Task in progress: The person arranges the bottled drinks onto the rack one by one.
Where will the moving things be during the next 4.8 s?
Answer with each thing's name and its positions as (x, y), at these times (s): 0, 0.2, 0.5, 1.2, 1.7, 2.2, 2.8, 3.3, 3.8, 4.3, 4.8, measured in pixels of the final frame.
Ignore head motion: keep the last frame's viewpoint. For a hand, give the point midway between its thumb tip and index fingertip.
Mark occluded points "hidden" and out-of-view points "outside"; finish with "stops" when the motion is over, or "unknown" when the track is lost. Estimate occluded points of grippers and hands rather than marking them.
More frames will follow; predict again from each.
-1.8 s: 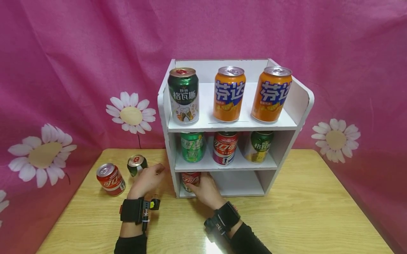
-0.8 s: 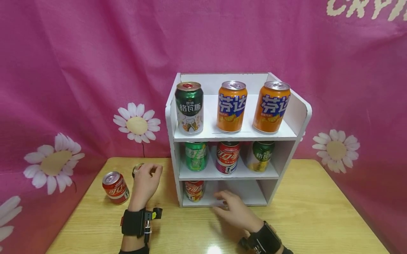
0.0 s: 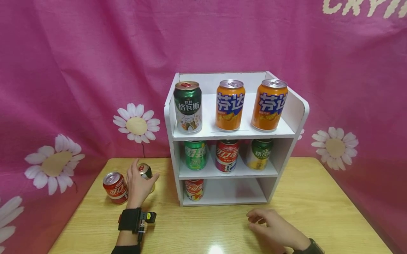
green and white kvass can: (146, 177) (144, 178) (144, 178) (145, 178) (148, 182) (149, 177) (156, 184) (195, 194) (219, 201) (227, 195) (227, 192)
left hand: (153, 164) (150, 165) (148, 167) (151, 171) (154, 172) (157, 167) (168, 177) (205, 191) (228, 197) (235, 192) (233, 185)
right hand: (249, 218) (248, 219) (247, 218) (245, 220) (246, 219) (246, 219) (246, 218) (246, 218) (252, 214) (256, 210) (256, 211)

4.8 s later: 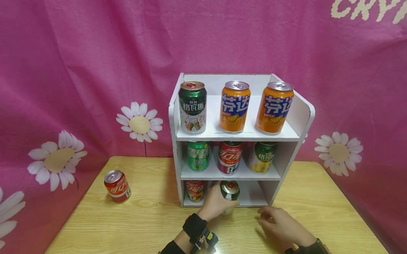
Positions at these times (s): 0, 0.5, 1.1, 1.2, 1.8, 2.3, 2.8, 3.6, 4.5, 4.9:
left hand: (235, 187) (233, 184) (231, 184) (231, 182) (229, 182) (230, 181) (227, 183) stops

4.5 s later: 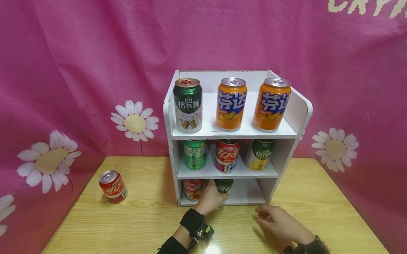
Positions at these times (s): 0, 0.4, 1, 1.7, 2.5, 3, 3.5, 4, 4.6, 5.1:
red Coca-Cola can: (113, 186) (113, 186) (113, 186) (113, 186) (113, 186) (113, 186) (113, 186) (113, 186) (115, 186) (134, 179)
left hand: (223, 180) (223, 179) (224, 179) (223, 182) (180, 207) (141, 198) (119, 189) (119, 178) (124, 175) (141, 168)

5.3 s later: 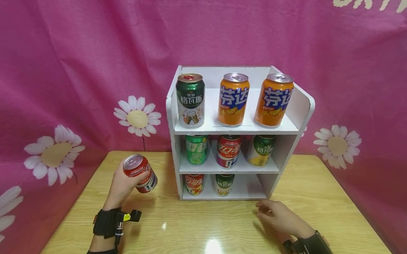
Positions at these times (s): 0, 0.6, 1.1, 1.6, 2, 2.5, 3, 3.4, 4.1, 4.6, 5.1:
red Coca-Cola can: (141, 174) (160, 186) (208, 203) (243, 209) (254, 199) (254, 190) (253, 186) (255, 186) hidden hidden (255, 184)
left hand: (148, 163) (171, 175) (217, 193) (250, 202) (258, 194) (257, 184) (256, 180) (259, 178) unknown
right hand: (256, 208) (255, 208) (258, 206) (261, 205) (260, 203) (263, 203) stops

